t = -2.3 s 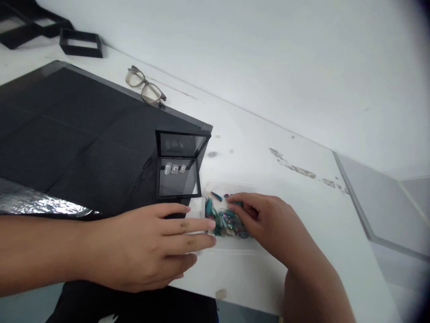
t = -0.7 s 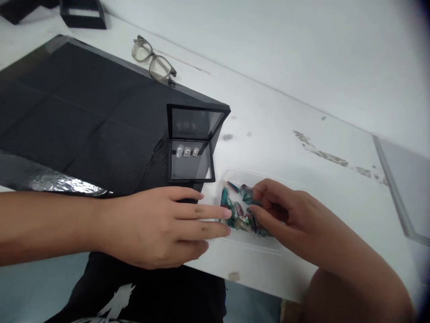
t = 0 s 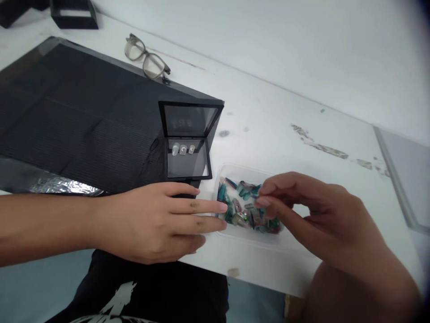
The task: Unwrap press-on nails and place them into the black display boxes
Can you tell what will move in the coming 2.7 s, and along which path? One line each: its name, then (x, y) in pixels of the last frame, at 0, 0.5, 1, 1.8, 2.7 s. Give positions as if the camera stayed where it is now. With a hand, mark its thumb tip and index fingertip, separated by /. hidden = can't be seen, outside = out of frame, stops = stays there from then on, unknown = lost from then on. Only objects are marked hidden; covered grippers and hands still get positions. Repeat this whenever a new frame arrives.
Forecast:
clear plastic tub of press-on nails: (249, 205) (250, 205) (249, 204) (248, 202) (303, 183)
left hand: (190, 246)/(200, 243) (191, 245)/(196, 243) (190, 247)/(197, 244) (191, 246)/(196, 241) (180, 134)/(177, 130)
right hand: (261, 198)/(262, 198) (272, 206)/(277, 198) (273, 213)/(281, 204) (264, 221)/(266, 216) unknown

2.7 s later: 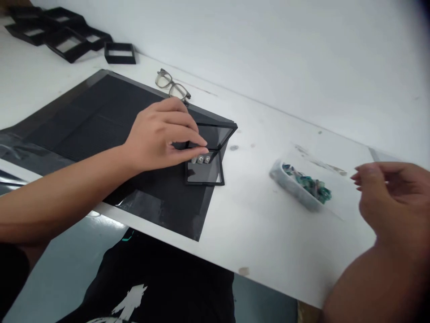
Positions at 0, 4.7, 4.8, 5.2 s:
left hand: (206, 147)/(204, 144) (195, 158)/(189, 158) (195, 158)/(189, 156) (206, 176)/(210, 164)

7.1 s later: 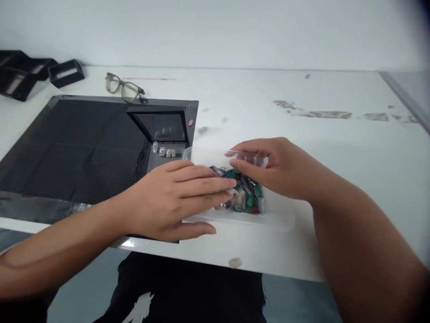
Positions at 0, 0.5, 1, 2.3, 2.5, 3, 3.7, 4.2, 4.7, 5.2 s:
clear plastic tub of press-on nails: (232, 188) (254, 151) stops
pale jeweled press-on nail: hidden hidden (228, 185) (218, 199) (215, 198) (172, 210) (195, 179) (198, 179) (204, 198) (209, 213)
left hand: (214, 229)/(227, 198) (219, 240)/(239, 194) (204, 267)/(260, 195) (207, 196)/(213, 190) (201, 214)/(208, 207) (170, 222)/(160, 226) (189, 191)/(184, 194) (189, 194)/(190, 191) (181, 205)/(190, 199) (184, 215)/(190, 222)
right hand: (230, 163)/(227, 161) (248, 152)/(238, 139) (241, 198)/(225, 173) (215, 219)/(214, 194) (212, 217)/(213, 197) (230, 174)/(227, 164) (198, 209)/(183, 175) (201, 185)/(186, 168) (207, 200)/(189, 191) (200, 220)/(196, 200)

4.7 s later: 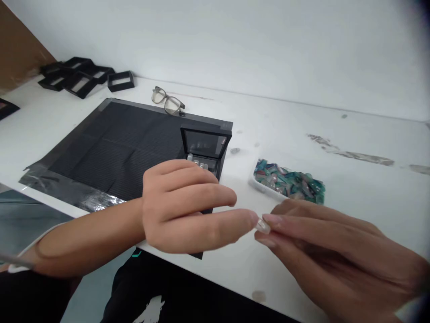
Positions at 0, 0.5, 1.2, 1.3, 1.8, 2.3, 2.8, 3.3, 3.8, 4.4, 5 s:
pale jeweled press-on nail: (263, 225) (269, 241) (271, 250) (270, 255) (227, 194) (211, 170) (210, 171) (206, 168) (202, 172) (202, 172) hidden
left hand: (234, 225)/(246, 222) (237, 236)/(239, 243) (244, 241)/(244, 247) (246, 245)/(241, 253) (183, 177)/(192, 159) (190, 173)/(194, 161) (185, 167)/(191, 160) stops
right hand: (257, 225)/(259, 217) (254, 245)/(269, 228) (248, 266)/(248, 230) (248, 267)/(250, 238) (217, 182)/(223, 178) (205, 175)/(213, 170) (212, 174)/(212, 173) (205, 173)/(212, 176) (204, 176)/(207, 179) (208, 180)/(198, 169) (203, 187)/(199, 184)

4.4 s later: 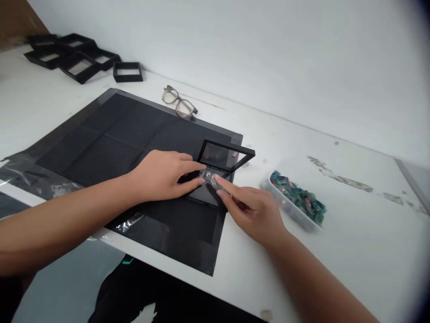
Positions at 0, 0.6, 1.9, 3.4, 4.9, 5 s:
pale jeweled press-on nail: (216, 184) hidden hidden hidden hidden (222, 177)
left hand: (202, 179)/(203, 168) (201, 179)/(204, 167) (199, 177)/(201, 166) (199, 181)/(201, 176) (207, 186)/(211, 173) (207, 186)/(210, 173)
right hand: (222, 193)/(211, 180) (216, 200)/(210, 195) (221, 182)/(216, 177) (221, 182)/(214, 178) (224, 169)/(222, 176) (230, 169)/(225, 172)

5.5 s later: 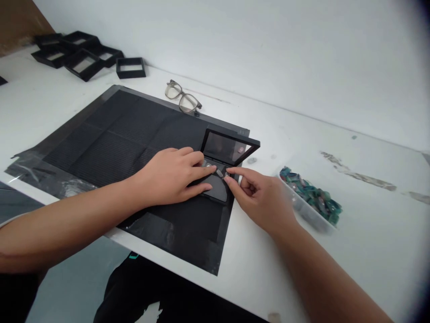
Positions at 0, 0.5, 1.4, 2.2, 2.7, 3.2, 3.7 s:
clear plastic tub of press-on nails: (309, 197) (309, 197) (309, 197) (309, 197) (309, 197) (288, 230) (279, 229)
left hand: (210, 185)/(214, 168) (215, 197)/(221, 172) (209, 185)/(215, 155) (207, 174)/(203, 167) (221, 236)/(210, 232) (336, 270)/(268, 238) (297, 259)/(273, 243)
right hand: (229, 178)/(227, 174) (228, 177)/(224, 171) (227, 177)/(224, 171) (241, 177)/(230, 169) (361, 184)/(343, 177) (322, 187)/(304, 185) (316, 185)/(306, 187)

